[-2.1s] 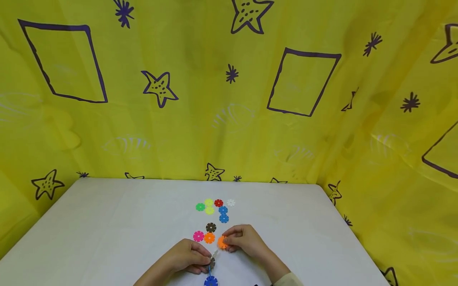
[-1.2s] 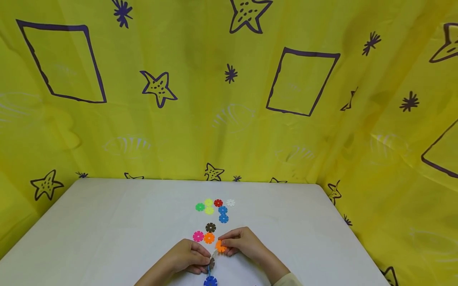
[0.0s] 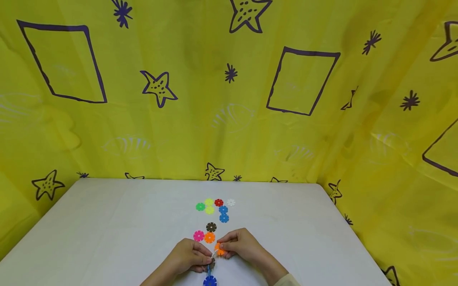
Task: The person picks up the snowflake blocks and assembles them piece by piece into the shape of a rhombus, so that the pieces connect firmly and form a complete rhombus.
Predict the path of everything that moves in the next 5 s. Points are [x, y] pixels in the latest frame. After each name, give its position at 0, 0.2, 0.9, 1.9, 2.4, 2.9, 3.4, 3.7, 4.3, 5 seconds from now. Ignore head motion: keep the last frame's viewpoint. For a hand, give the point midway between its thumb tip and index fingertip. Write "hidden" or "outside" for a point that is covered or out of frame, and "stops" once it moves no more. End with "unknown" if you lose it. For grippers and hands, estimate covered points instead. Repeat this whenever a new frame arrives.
chain of linked snowflake blocks: [210, 267] [211, 267] [200, 274] stops
orange snowflake block: [220, 249] [220, 249] [212, 257] [208, 257] [208, 257] [208, 257] [210, 255] [210, 256] stops
orange snowflake block: [210, 238] [210, 238] [210, 238] [211, 237] [214, 239] [219, 245] [219, 248] [219, 249] [218, 251] [216, 252]
right hand: [221, 246] [221, 246] [213, 252] [214, 240] [218, 241] [220, 243] [222, 246] [222, 247] [221, 249] [220, 252]

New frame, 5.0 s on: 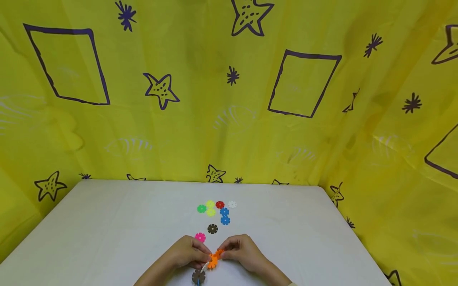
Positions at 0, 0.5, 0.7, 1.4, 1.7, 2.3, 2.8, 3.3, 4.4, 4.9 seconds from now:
right hand: [222, 254] [221, 255] [220, 256] [222, 249] [222, 248] [223, 246] [222, 246] [223, 245] [239, 201] [235, 205]

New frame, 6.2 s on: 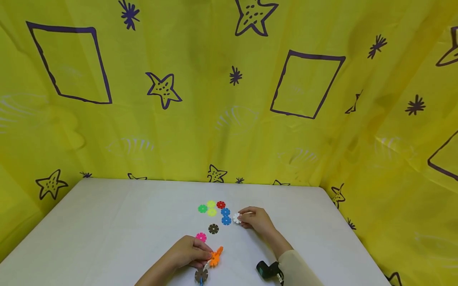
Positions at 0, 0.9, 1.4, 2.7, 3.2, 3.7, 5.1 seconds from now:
white snowflake block: [238, 218] [232, 236] [228, 240] [225, 243] stops
right hand: [242, 216] [235, 234] [231, 239] [228, 243] stops

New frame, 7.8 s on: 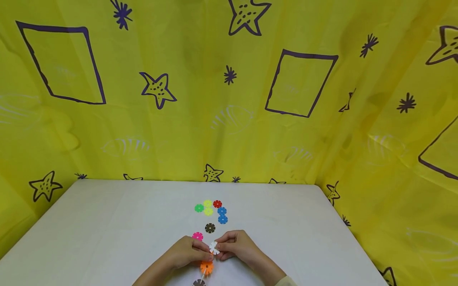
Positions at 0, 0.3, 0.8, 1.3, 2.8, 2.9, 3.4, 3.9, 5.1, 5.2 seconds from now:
blue snowflake block: [223, 219] [223, 219] [223, 219] [223, 219] [222, 219] [223, 220] [223, 220] [227, 223] [226, 248] [226, 248]
right hand: [218, 247] [217, 247] [218, 245] [217, 246] [226, 220] [226, 221] [228, 222] [229, 223] [230, 250] [230, 251]

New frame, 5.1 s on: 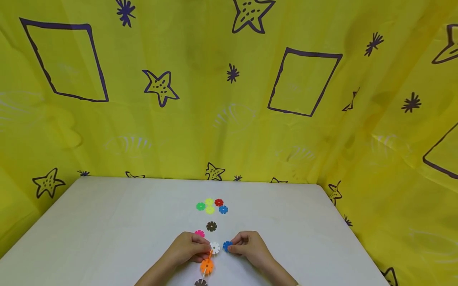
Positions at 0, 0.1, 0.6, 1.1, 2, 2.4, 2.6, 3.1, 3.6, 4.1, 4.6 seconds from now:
orange snowflake block: [207, 266] [207, 266] [207, 267] [207, 266] [204, 270] [205, 271] [205, 271] [204, 272] [203, 274] stops
orange snowflake block: [210, 256] [210, 256] [210, 256] [209, 256] [208, 258] [209, 259] [208, 259] [207, 259] [205, 262] stops
white snowflake block: [215, 248] [215, 248] [215, 248] [215, 248] [213, 250] [214, 252] [213, 252] [212, 253] [210, 255] stops
blue snowflake block: [228, 246] [228, 247] [225, 251] [223, 252] [219, 253] [218, 253] [218, 252] [216, 254] [217, 258] stops
right hand: [232, 248] [232, 250] [229, 254] [227, 256] [223, 257] [222, 257] [222, 258] [221, 256] [223, 231] [216, 226] [214, 228]

